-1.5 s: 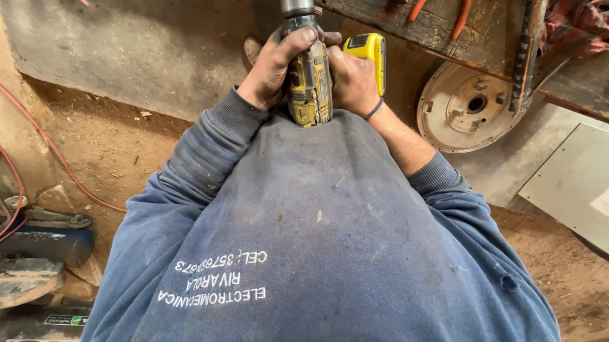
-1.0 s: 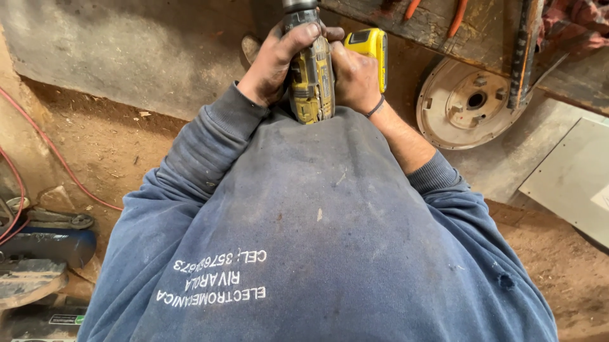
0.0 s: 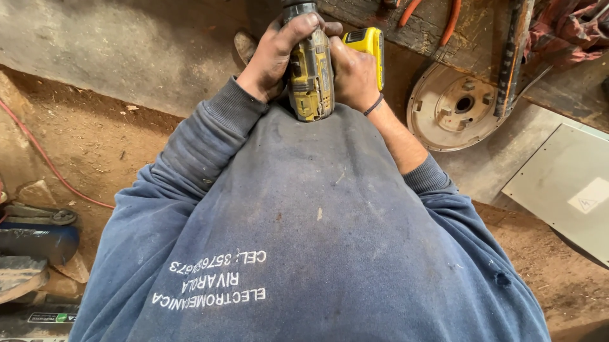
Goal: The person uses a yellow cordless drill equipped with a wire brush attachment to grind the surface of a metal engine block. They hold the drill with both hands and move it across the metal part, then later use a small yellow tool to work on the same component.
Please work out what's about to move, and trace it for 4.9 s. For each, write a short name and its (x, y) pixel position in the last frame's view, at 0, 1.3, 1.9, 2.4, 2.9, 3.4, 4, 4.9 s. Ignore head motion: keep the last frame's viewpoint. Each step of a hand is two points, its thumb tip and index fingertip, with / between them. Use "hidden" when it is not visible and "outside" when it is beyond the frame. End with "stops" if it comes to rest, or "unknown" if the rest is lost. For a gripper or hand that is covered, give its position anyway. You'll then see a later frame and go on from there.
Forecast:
yellow cordless drill: (310, 68) (337, 82) (540, 27) (486, 31) (495, 22) outside outside hidden
left hand: (309, 21)/(323, 24) (344, 46)/(354, 40) (416, 93)/(420, 63) (428, 81)/(429, 54) (383, 69)/(375, 51) (266, 67)/(259, 58) (72, 64)/(71, 60) outside
right hand: (318, 62)/(330, 53) (345, 83)/(350, 71) (499, 33)/(520, 3) (497, 20)/(511, 2) (496, 25)/(526, 4) (247, 135)/(219, 101) outside outside

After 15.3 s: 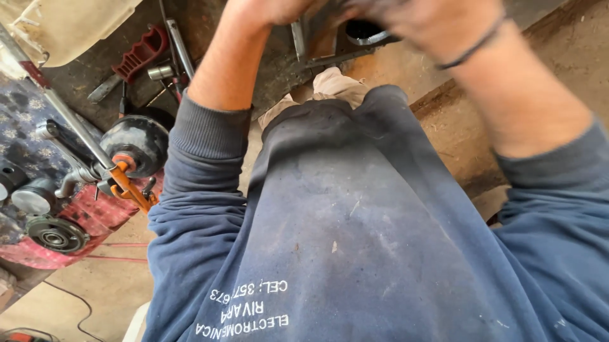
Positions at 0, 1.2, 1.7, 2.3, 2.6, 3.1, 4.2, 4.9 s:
metal engine block with yellow cap: hidden hidden hidden (311, 44) (299, 53) (301, 53) (300, 54) (305, 51)

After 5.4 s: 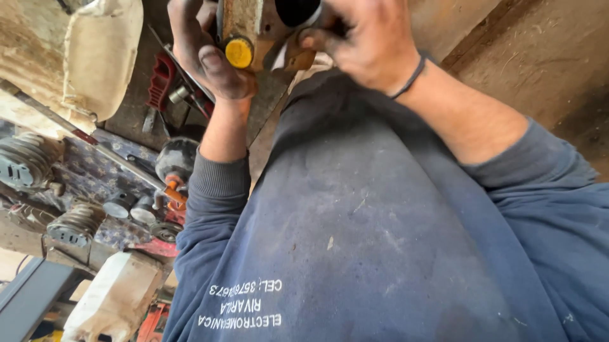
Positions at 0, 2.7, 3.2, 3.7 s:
metal engine block with yellow cap: (265, 27) (263, 46) (263, 39) (259, 36)
left hand: (211, 61)/outside (219, 67)/outside (225, 67)/outside (226, 69)/outside

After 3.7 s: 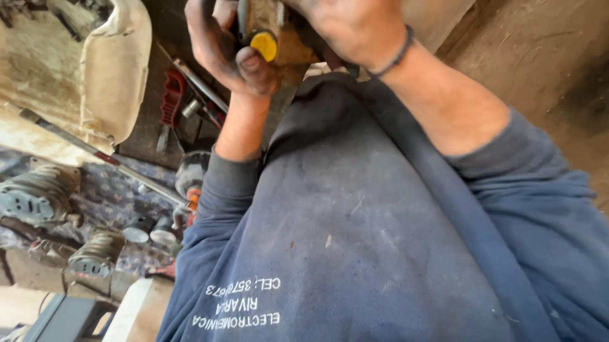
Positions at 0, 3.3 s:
metal engine block with yellow cap: (278, 30) (289, 39)
left hand: (250, 66)/outside (258, 37)/(240, 21)

